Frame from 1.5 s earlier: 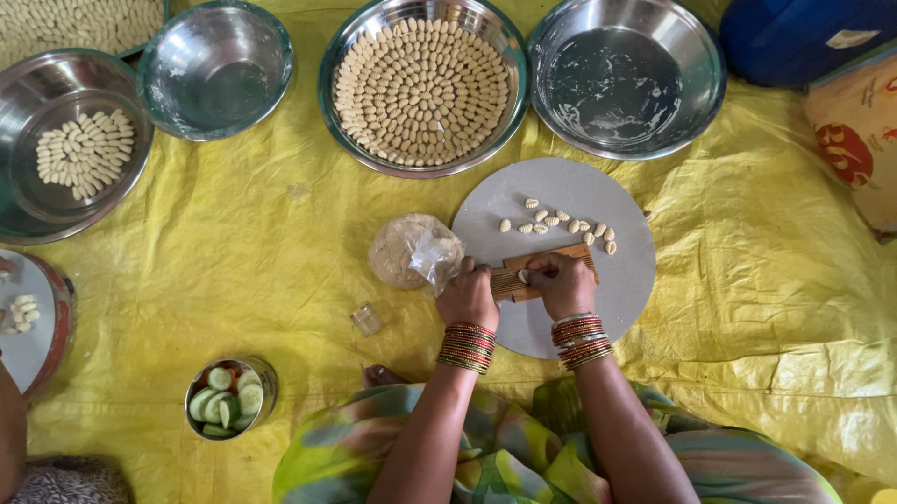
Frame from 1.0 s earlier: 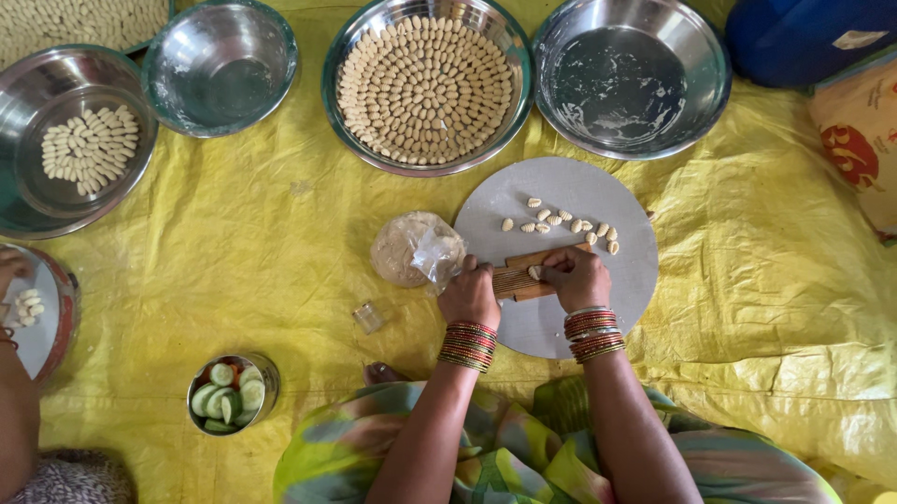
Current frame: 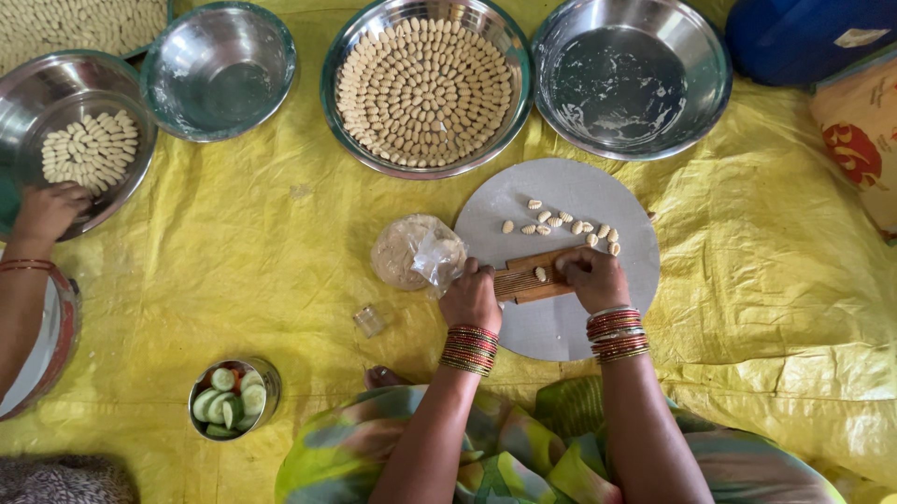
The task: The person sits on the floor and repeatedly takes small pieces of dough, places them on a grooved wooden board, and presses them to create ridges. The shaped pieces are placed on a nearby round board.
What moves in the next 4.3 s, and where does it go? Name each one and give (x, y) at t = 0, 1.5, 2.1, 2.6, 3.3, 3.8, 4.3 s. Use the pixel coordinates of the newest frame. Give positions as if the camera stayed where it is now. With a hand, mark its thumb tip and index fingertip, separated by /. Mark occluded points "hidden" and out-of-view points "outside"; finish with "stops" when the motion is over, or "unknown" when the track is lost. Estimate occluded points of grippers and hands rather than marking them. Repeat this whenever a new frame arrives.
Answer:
hand-sized dough lump: hidden (491, 289) (502, 293) (512, 293) (513, 300) (502, 299) hidden
small dough piece: hidden hidden hidden hidden (540, 251) (573, 234) (582, 239)
left hand: (484, 293)/(488, 282) (472, 241)/(506, 249) (490, 246)/(514, 279) (513, 253)/(528, 275) (520, 260)/(526, 290) (506, 273)/(516, 272) (507, 272)/(515, 277)
right hand: (561, 264)/(560, 259) (505, 305)/(496, 263) (514, 283)/(505, 272) (522, 272)/(525, 256) (540, 251)/(542, 240) (587, 238)/(581, 226) (588, 236)/(586, 229)

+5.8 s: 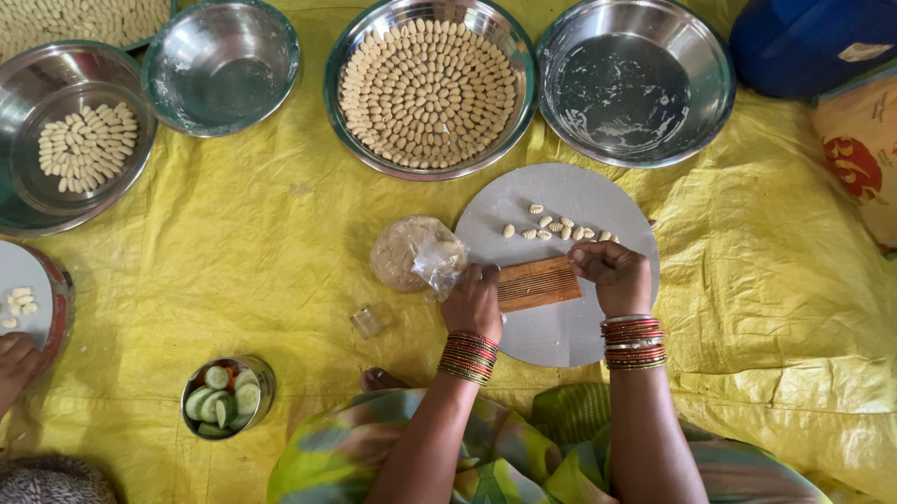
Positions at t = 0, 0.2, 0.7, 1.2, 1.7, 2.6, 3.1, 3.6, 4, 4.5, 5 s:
small dough piece: (576, 253) (564, 257) (522, 281) (527, 281) (535, 278) (554, 274) (559, 274) (561, 273) (563, 271) (570, 271) (569, 243)
left hand: (486, 294)/(493, 272) (488, 294)/(493, 275) (488, 301)/(490, 278) (490, 298)/(489, 275) (490, 301)/(490, 275) (491, 303)/(491, 274) (489, 307)/(491, 275) (489, 303)/(490, 277) (489, 300)/(491, 274) (489, 300)/(491, 276) (504, 313)/(490, 277)
right hand: (579, 255)/(576, 249) (563, 263)/(562, 255) (524, 282)/(524, 273) (527, 280)/(533, 271) (536, 277)/(544, 269) (560, 274)/(568, 270) (567, 273)/(575, 269) (579, 266)/(579, 267) (553, 284)/(569, 267) (571, 279)/(578, 268) (608, 249)/(608, 237)

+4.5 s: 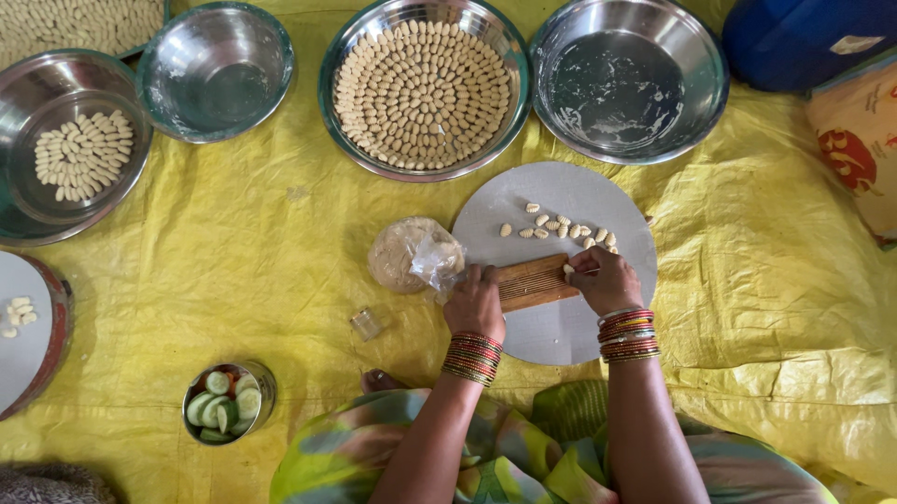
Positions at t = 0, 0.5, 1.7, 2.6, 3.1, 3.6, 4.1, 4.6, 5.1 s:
hand-sized dough lump: hidden hidden (517, 289) (527, 307) (515, 304) (513, 303) (512, 301) (504, 297) (501, 300)
small dough piece: (568, 269) (563, 242) stops
small dough piece: hidden hidden hidden (578, 234) (535, 269) (527, 270) (534, 268) (567, 237) (574, 238)
left hand: (487, 300)/(488, 275) (502, 312)/(487, 276) (517, 257)/(530, 279) (528, 291)/(539, 273) (521, 254)/(529, 281) (518, 263)/(522, 279) (520, 266)/(525, 278) (508, 270)/(508, 278) (496, 285)/(502, 279)
right hand: (568, 277)/(575, 266) (604, 246)/(604, 234) (530, 261)/(527, 251) (587, 235)/(586, 224) (536, 268)/(531, 256) (526, 278)/(525, 261) (527, 278)/(530, 265) (572, 242)/(575, 227) (576, 237)/(575, 228)

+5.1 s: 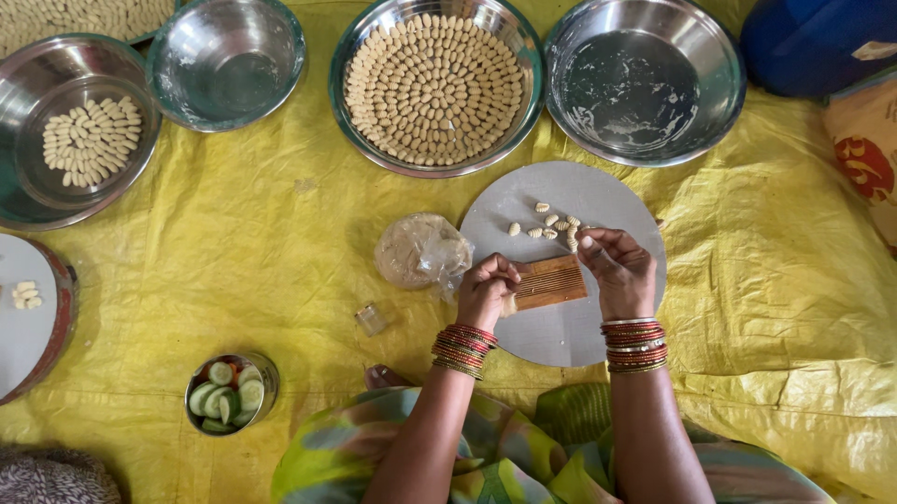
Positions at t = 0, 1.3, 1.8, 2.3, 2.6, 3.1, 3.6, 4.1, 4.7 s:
grooved wooden board: (538, 284) (534, 285) (522, 287) (514, 288) (519, 290) (524, 287) stops
small dough piece: (586, 242) (574, 250) (528, 279) (526, 283) (528, 284) (539, 280) (551, 278) (558, 278) (558, 274)
left hand: (505, 287)/(511, 280) (513, 309)/(492, 267) (500, 295)/(503, 271) stops
right hand: (588, 241)/(588, 232) (579, 253)/(573, 245) (535, 278)/(537, 269) (524, 284)/(529, 273) (530, 282)/(537, 272) (541, 280)/(549, 272) (558, 278)/(569, 272) (564, 278)/(573, 272) (543, 284)/(559, 264)

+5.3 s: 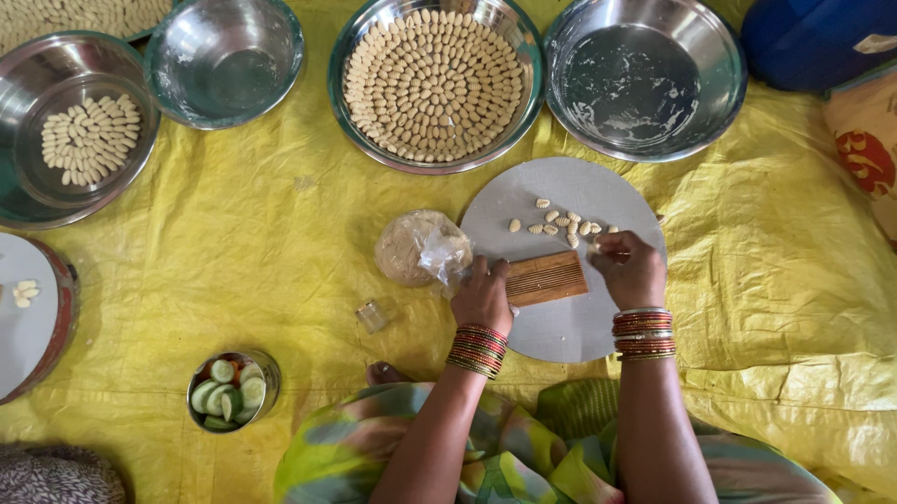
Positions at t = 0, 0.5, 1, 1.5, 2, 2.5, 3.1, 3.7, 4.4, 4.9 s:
grooved wooden board: (534, 280) (533, 285) (533, 285) (533, 285) (533, 285) (533, 285) (533, 284) (530, 283) (515, 284) (519, 285)
hand-sized dough lump: hidden (499, 292) (512, 291) (519, 290) (517, 293) (499, 294) hidden hidden hidden hidden
small dough piece: hidden hidden hidden hidden (535, 264) (594, 233) (594, 247) (568, 255) (520, 282) (530, 282)
left hand: (500, 293)/(502, 263) (493, 243)/(513, 250) (505, 243)/(530, 262) (519, 257)/(531, 288) (524, 260)/(536, 281) (492, 250)/(504, 272) (487, 296)/(484, 274) (486, 291)/(486, 283) stops
right hand: (591, 256)/(602, 243) (521, 298)/(510, 263) (522, 289)/(513, 271) (533, 273)/(529, 264) (545, 265)/(535, 252) (610, 237)/(605, 231) (609, 234)/(597, 239) (570, 259)/(565, 252) (519, 284)/(525, 276) (532, 279)/(538, 269)

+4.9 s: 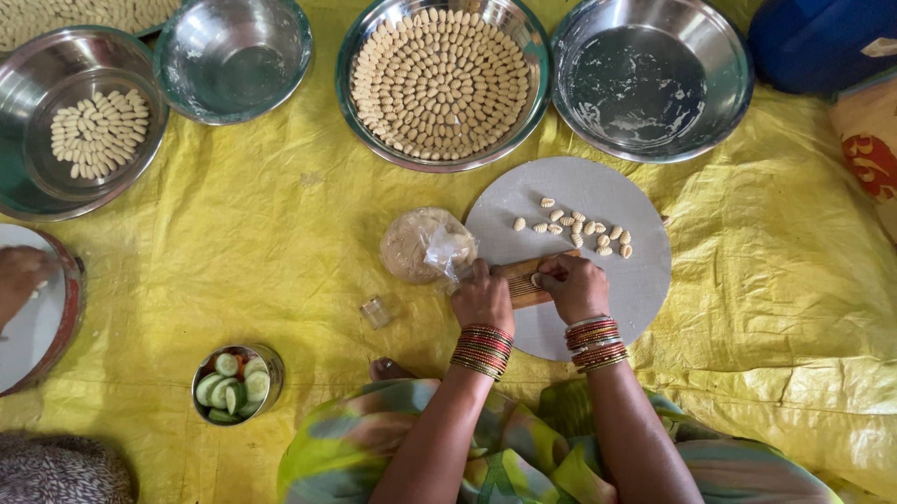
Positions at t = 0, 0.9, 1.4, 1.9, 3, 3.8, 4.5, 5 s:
grooved wooden board: (524, 283) (534, 281) (535, 281) (533, 282) (537, 281) (546, 283) stops
small dough piece: (535, 280) (558, 275) (564, 275) (562, 271) (589, 246) (589, 246) (589, 246) hidden
left hand: (493, 295)/(491, 284) (491, 298)/(490, 284) (491, 293)/(491, 281) (492, 290)/(492, 279) (503, 305)/(490, 277) (514, 246)/(544, 252) (539, 262)/(529, 234) (529, 280)/(519, 242)
right hand: (538, 277)/(544, 268) (565, 275)/(575, 269) (576, 271)/(579, 266) (553, 275)/(568, 262) (607, 243)/(613, 233) (525, 290)/(519, 273) (552, 272)/(542, 266) (562, 256)/(561, 242)

